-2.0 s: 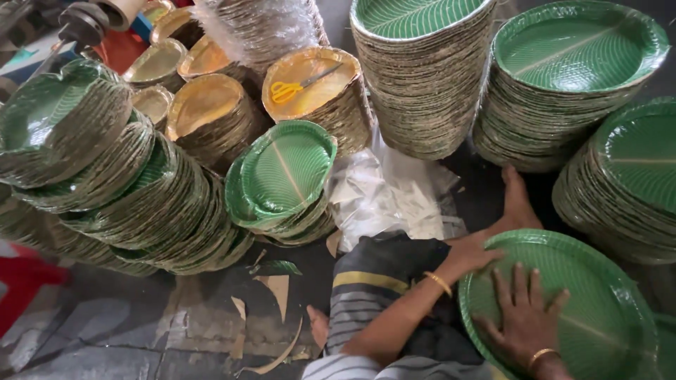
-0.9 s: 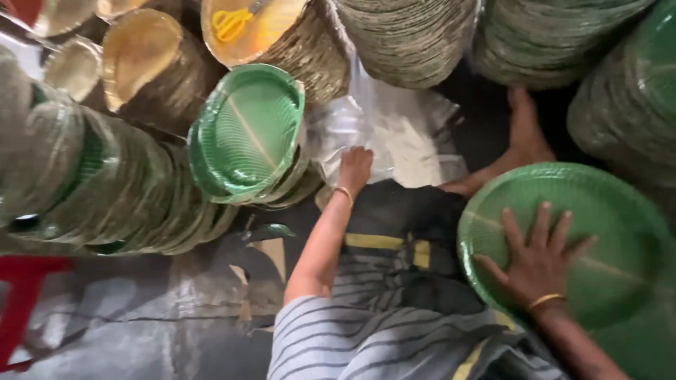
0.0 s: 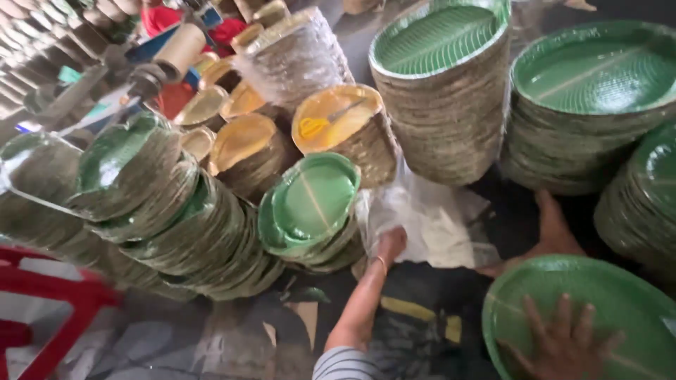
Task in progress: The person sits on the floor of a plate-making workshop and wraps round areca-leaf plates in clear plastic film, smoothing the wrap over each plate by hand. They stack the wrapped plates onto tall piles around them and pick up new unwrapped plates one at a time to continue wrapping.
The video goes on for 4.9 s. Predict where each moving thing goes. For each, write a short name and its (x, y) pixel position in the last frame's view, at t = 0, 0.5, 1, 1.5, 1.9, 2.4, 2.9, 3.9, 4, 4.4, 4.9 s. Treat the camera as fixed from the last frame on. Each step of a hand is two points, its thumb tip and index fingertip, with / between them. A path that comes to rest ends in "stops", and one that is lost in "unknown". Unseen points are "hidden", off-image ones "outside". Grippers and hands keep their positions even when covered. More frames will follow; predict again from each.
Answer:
stack of green plates: (581, 327) (598, 343) (581, 331) stops
clear plastic bag: (407, 216) (374, 236) (403, 316) (445, 289) (448, 286) (468, 293) (558, 254) (541, 300) (557, 305) (570, 304) (558, 318)
clear plastic bag: hidden hidden hidden hidden hidden hidden (390, 200) (447, 239) (407, 212) (458, 243) (458, 243)
left hand: (401, 234)/(402, 234) (329, 222)/(337, 208) (408, 293)/(413, 283) (455, 300)/(456, 286) (489, 351)/(486, 322) (470, 290)/(466, 284) (342, 187)/(338, 197) (387, 227)/(387, 225) (347, 207)/(343, 204) (449, 277)/(444, 247) outside/(534, 367)
right hand: (501, 341)/(524, 297) (497, 341)/(517, 296) (437, 332)/(448, 300) (506, 292)/(493, 286) (506, 281)/(501, 284) (517, 291)/(516, 299) (604, 319)/(607, 318) (578, 321)/(572, 323) (598, 329)/(595, 332) (575, 332)/(573, 317) (599, 311)/(593, 302)

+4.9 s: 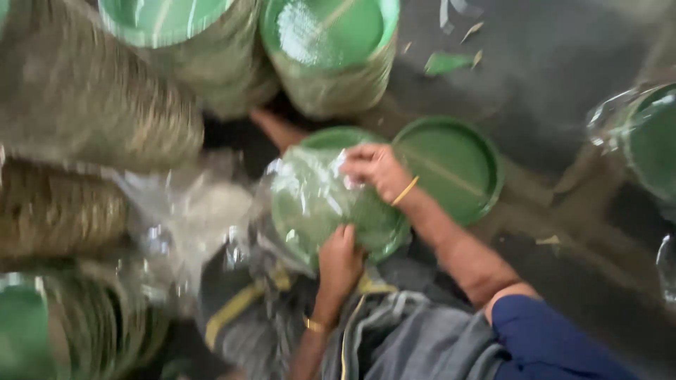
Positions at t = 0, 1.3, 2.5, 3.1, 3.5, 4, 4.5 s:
clear plastic bag: (315, 201) (312, 185) (303, 180) (272, 108) (293, 129) (306, 139) (311, 145)
right hand: (348, 163)/(344, 159) (371, 141)/(366, 134) (350, 148)/(334, 120) (355, 95)/(349, 76) (360, 125)/(351, 115) (393, 141)/(381, 131) (386, 136)/(369, 113)

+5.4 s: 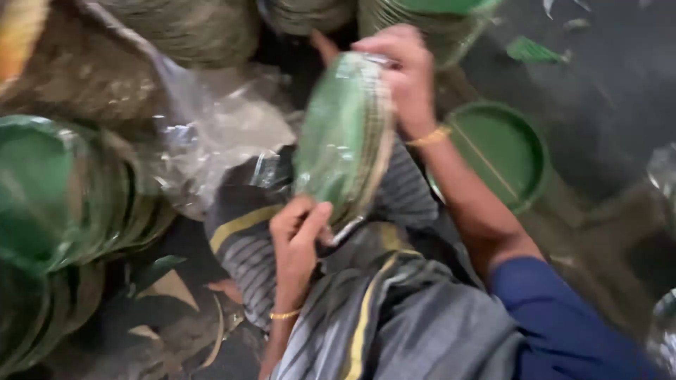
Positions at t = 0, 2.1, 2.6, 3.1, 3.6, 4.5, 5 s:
stack of green plates: (343, 142) outside outside stops
clear plastic bag: (340, 142) (613, 130) outside stops
thin stack of green plates: (494, 156) (494, 156) (506, 147) (447, 165) (345, 165) (350, 179) (347, 161)
green plate with ragged rim: (32, 190) (32, 190) (32, 190) (32, 190) (32, 190) (32, 190) (68, 162)
left hand: (330, 212)/(326, 231) (290, 206)/(285, 206) (388, 192)/(380, 183) (415, 190)/(428, 145) (387, 198)/(379, 197) (143, 182)/(112, 167) (79, 210)/(93, 214)
right hand: (372, 73)/(366, 59) outside (516, 192)/(509, 202) (483, 199)/(487, 182) (447, 179)/(413, 126) (474, 166)/(481, 124) (413, 186)/(403, 153)

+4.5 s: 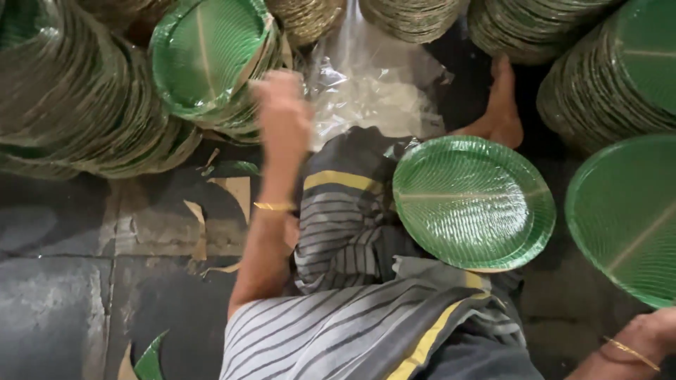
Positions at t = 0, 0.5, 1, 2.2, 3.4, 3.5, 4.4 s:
thin stack of green plates: (473, 203) (481, 185) (509, 191) (502, 193) (499, 185) (495, 185) (503, 192)
green plate with ragged rim: (209, 55) (288, 54) (504, 188) (494, 190) (489, 182) (486, 182) (492, 189)
left hand: (303, 102)/(292, 77) (269, 97)/(270, 106) (470, 265)/(466, 255) (500, 247)/(529, 208) (517, 228)/(524, 179) (514, 229)/(520, 180) (515, 239)/(521, 189)
right hand: (626, 262)/(663, 227) (520, 243)/(527, 208) (593, 232)/(551, 209) (554, 198)/(547, 208) (545, 189)/(566, 176) (548, 189)/(567, 180) (568, 200)/(597, 187)

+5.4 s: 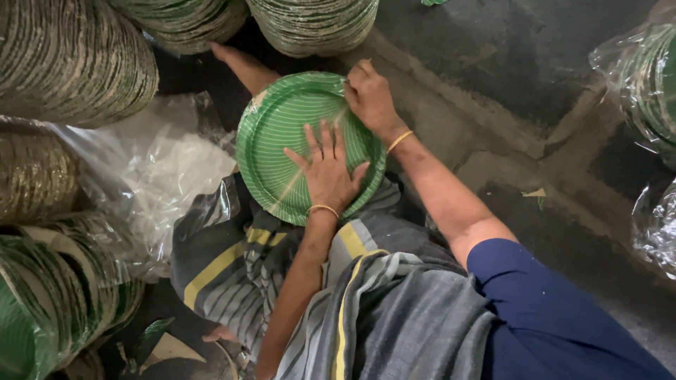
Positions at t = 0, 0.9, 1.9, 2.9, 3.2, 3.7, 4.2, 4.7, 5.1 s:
thin stack of green plates: (311, 150) (297, 164) (308, 177) (304, 201) (295, 185) (267, 135) (255, 145) stops
green plate with ragged rim: (311, 148) (296, 162) (307, 174) hidden hidden hidden hidden hidden hidden
small bunch of green plates: hidden outside outside (303, 113) (306, 132) (233, 190) (228, 197) (222, 202) (228, 198)
left hand: (366, 163)/(335, 124) (292, 66)/(283, 56) outside (346, 180)/(348, 158) (352, 230)/(352, 207) (290, 219)/(278, 189) (278, 216)/(270, 203) (276, 226)/(260, 211) (282, 221)/(273, 208)
right hand: (346, 87)/(349, 81) (348, 173)/(342, 154) (358, 191)/(350, 172) (392, 130)/(370, 132) (400, 130)/(377, 127) (302, 203)/(281, 166) (286, 238)/(276, 174) (289, 250)/(275, 182) (290, 245)/(281, 182)

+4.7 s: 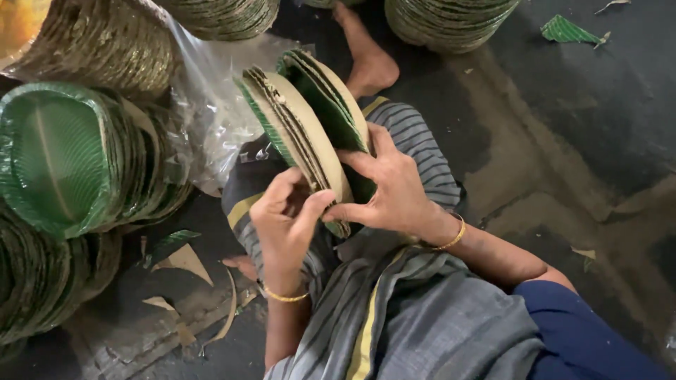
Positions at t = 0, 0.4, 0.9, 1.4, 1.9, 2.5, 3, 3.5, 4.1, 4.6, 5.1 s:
thin stack of green plates: (330, 111) (331, 111) (326, 110) (335, 121) (342, 123) (361, 131) (424, 120) (431, 134) (437, 147) (452, 145) (432, 144)
small bunch of green plates: (296, 148) (300, 147) (297, 148) (283, 171) (291, 183) (251, 217) (304, 161) (454, 153) (431, 147) (446, 148) (424, 140)
left hand: (321, 193)/(311, 173) (324, 190)/(320, 175) (322, 195)/(318, 182) (259, 214)/(255, 195) (336, 197)/(330, 192) (201, 229)/(190, 204) (377, 183)/(359, 156) (385, 223)/(398, 204) (367, 136)/(358, 125) (389, 150)/(377, 145) (378, 127)/(369, 124)
right hand: (326, 219)/(335, 150) (330, 214)/(340, 152) (328, 220)/(338, 154) (335, 219)/(344, 162) (344, 213)/(350, 175) (359, 189)/(366, 178) (443, 160)/(444, 103) (474, 153)/(461, 130) (487, 157)/(501, 105) (391, 159)/(406, 114) (387, 187)/(387, 136)

